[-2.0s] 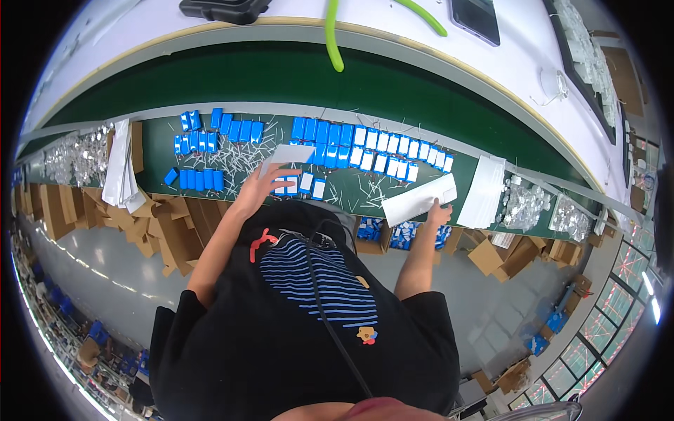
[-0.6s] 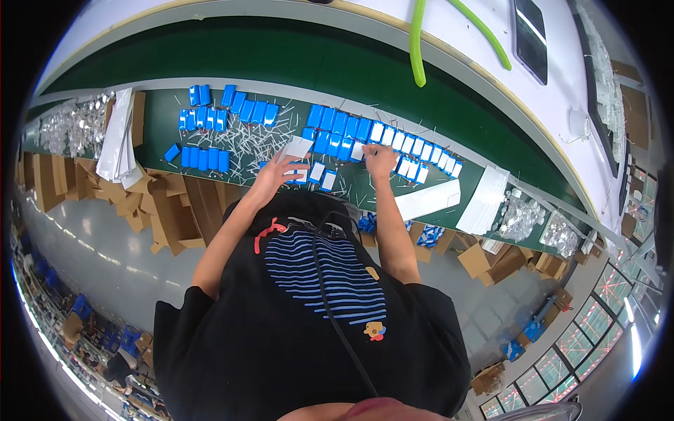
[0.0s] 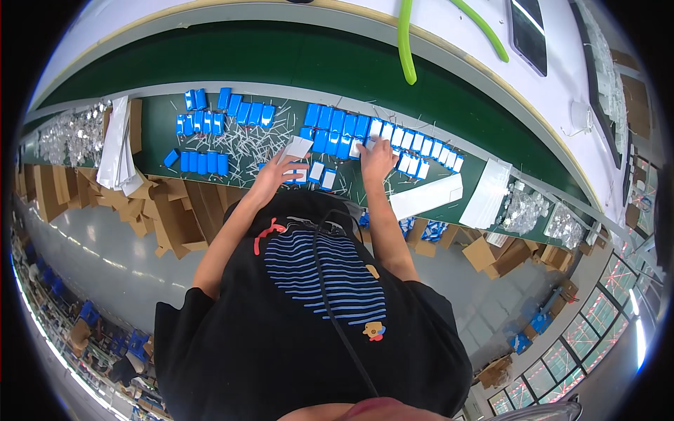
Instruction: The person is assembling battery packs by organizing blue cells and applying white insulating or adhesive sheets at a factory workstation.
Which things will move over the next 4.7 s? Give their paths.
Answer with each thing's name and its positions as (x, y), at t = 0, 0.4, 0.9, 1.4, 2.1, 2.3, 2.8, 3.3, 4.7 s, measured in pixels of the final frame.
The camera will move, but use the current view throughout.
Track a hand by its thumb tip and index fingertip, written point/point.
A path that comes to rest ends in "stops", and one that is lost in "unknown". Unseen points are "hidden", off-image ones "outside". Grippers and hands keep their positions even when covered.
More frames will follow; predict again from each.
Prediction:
gray and white adhesive pad strip: (298, 148) (303, 149) (307, 149) (305, 151) (309, 153) (283, 140) (275, 148) (278, 147) hidden
small white adhesive pad: hidden hidden hidden hidden hidden (327, 162) (367, 129) (363, 130) hidden
left hand: (276, 150)/(302, 158) (284, 153)/(304, 155) (290, 153)/(306, 153) (289, 157)/(302, 154) (301, 159)/(323, 159) (282, 147)/(297, 139) (267, 153)/(289, 147) (269, 151)/(291, 148) (347, 150)/(349, 135)
right hand: (361, 147)/(366, 146) (371, 144)/(375, 142) (372, 174)/(373, 172) (364, 183)/(371, 177) (336, 164)/(337, 159) (338, 164)/(339, 161) (369, 126)/(372, 122) (365, 128)/(368, 123) (378, 119)/(376, 117)

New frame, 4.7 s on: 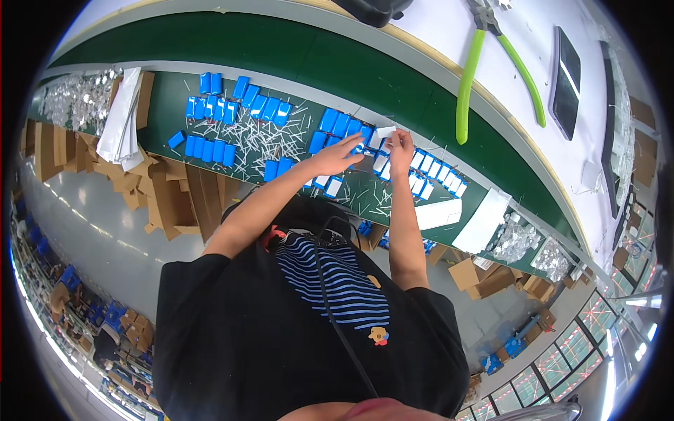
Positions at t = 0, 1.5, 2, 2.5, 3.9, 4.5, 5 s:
gray and white adhesive pad strip: hidden (363, 179) (364, 171) (347, 160) (342, 191) (348, 179) (322, 178)
small white adhesive pad: (385, 132) (363, 137) stops
small white adhesive pad: hidden hidden hidden hidden (354, 154) (365, 162) (357, 149)
left hand: (357, 159)/(361, 144) (361, 174)/(364, 160) (363, 160)/(360, 139) (342, 153)/(348, 154) (344, 184)/(349, 166) (345, 176)/(349, 158) (329, 159)/(336, 167)
right hand: (391, 132)/(390, 130) (369, 134)/(370, 132) (371, 133)/(373, 128) (355, 164)/(353, 154) (360, 155)/(362, 154) (364, 162)/(369, 156) (361, 156)/(364, 148)

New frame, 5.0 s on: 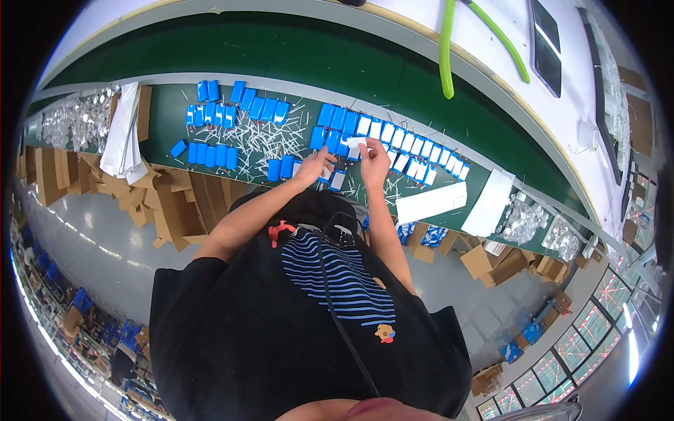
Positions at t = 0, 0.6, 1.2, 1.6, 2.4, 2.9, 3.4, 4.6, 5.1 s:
white adhesive backing sheet: (432, 202) (432, 202) (432, 202) (431, 203) (397, 205) (361, 162) (367, 168) (410, 201) (405, 199)
gray and white adhesive pad strip: (325, 174) (342, 149) stops
short gray and white adhesive pad strip: hidden hidden hidden hidden hidden hidden (323, 165) (303, 147) (307, 164)
left hand: (330, 155)/(337, 162) (332, 165)/(340, 155) (332, 165)/(345, 150) (325, 163)/(338, 147) (361, 148)/(369, 130) (335, 170)/(341, 141) (311, 168)/(316, 161) (292, 143)/(308, 149) (299, 157)/(305, 157)
right hand: (361, 149)/(364, 140) (349, 145)/(347, 141) (372, 144)/(378, 138) (419, 223)/(423, 229) (448, 243)/(444, 204) (362, 172)/(371, 160) (352, 184)/(358, 166) (397, 208)/(393, 204) (396, 201)/(382, 203)

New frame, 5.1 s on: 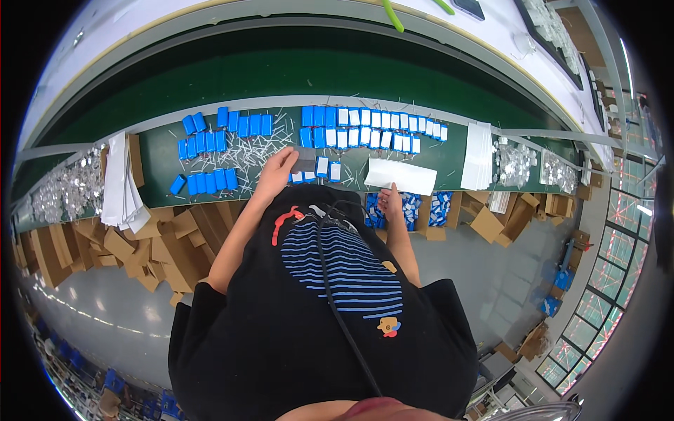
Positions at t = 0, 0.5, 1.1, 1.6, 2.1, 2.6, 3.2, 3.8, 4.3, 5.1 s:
white adhesive backing sheet: (400, 177) (404, 178) (393, 174) (106, 138) (121, 189) stops
short gray and white adhesive pad strip: (304, 160) (319, 162) (257, 187) (230, 247) (237, 278) (232, 196) (316, 170) (335, 168) (332, 154) (331, 144)
small white adhesive pad: hidden hidden hidden hidden hidden hidden (348, 131) (326, 122) (330, 118) (330, 116)
left hand: (295, 155)/(301, 155) (312, 158)/(313, 163) (250, 192)/(257, 192) (229, 252)/(231, 248) (238, 284)/(242, 280) (232, 200)/(227, 193) (308, 165)/(312, 164) (328, 159)/(326, 156) (330, 144)/(325, 133) (334, 139)/(331, 132)
right hand: (393, 182)/(381, 190) (406, 192)/(397, 197) (390, 136)/(393, 136) (129, 151)/(123, 150) (126, 176)/(125, 177) (232, 178)/(236, 182) (345, 130)/(346, 127) (325, 120)/(323, 120) (326, 119)/(325, 119) (341, 106)/(343, 99)

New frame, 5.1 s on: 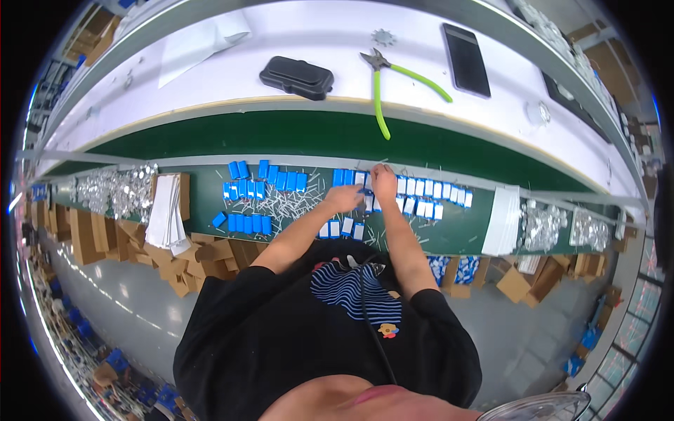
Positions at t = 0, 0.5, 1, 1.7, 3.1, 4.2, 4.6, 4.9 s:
white adhesive backing sheet: hidden hidden hidden hidden hidden (411, 211) (394, 248) (337, 267)
short gray and white adhesive pad strip: (358, 202) (364, 214) (350, 200) (349, 197) (334, 193) hidden hidden hidden
left hand: (361, 198)/(360, 190) (357, 214)/(362, 208) (334, 215)/(337, 206) (338, 215)/(344, 203) (324, 241)/(329, 224) (389, 198)/(378, 180) (376, 241)/(374, 209) (316, 253)/(319, 244)
right hand: (369, 167)/(372, 159) (374, 204)/(369, 212) (357, 195)/(358, 194) (357, 191)/(360, 192) (454, 252)/(451, 255) (430, 255)/(432, 241) (411, 240)/(422, 211) (337, 247)/(341, 240)

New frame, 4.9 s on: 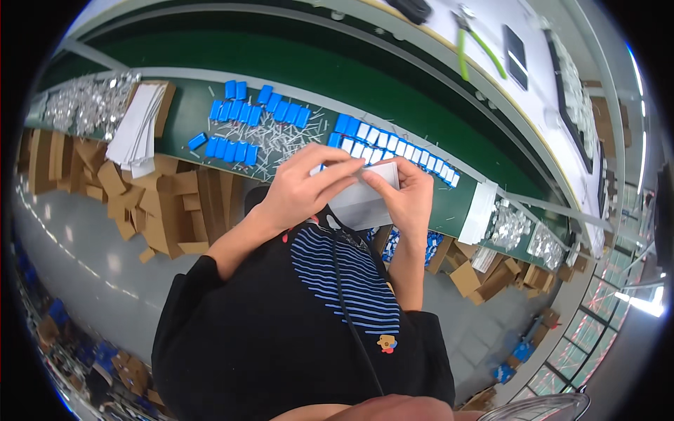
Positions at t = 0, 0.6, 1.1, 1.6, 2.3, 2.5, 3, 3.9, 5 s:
white adhesive backing sheet: (364, 197) (324, 192) (325, 183) (320, 186) (324, 185) (323, 185) (320, 179) (283, 179) (334, 171)
thin white paper strip: hidden hidden hidden hidden (318, 170) (318, 178) (315, 171) (196, 121) (195, 122)
left hand: (344, 176)/(357, 164) (299, 178)/(305, 173) (309, 170)/(313, 174) (297, 150)/(302, 151) (300, 173)/(308, 166) (297, 175)/(305, 168) (298, 167)/(302, 163) (194, 123)/(195, 123) (190, 123)/(190, 122)
right hand: (367, 176)/(370, 170) (325, 186)/(330, 174) (329, 180)/(336, 171) (328, 174)/(337, 168) (330, 177)/(337, 168) (326, 178)/(335, 168) (324, 172)/(333, 163) (204, 285)/(175, 281) (348, 169)/(365, 137)

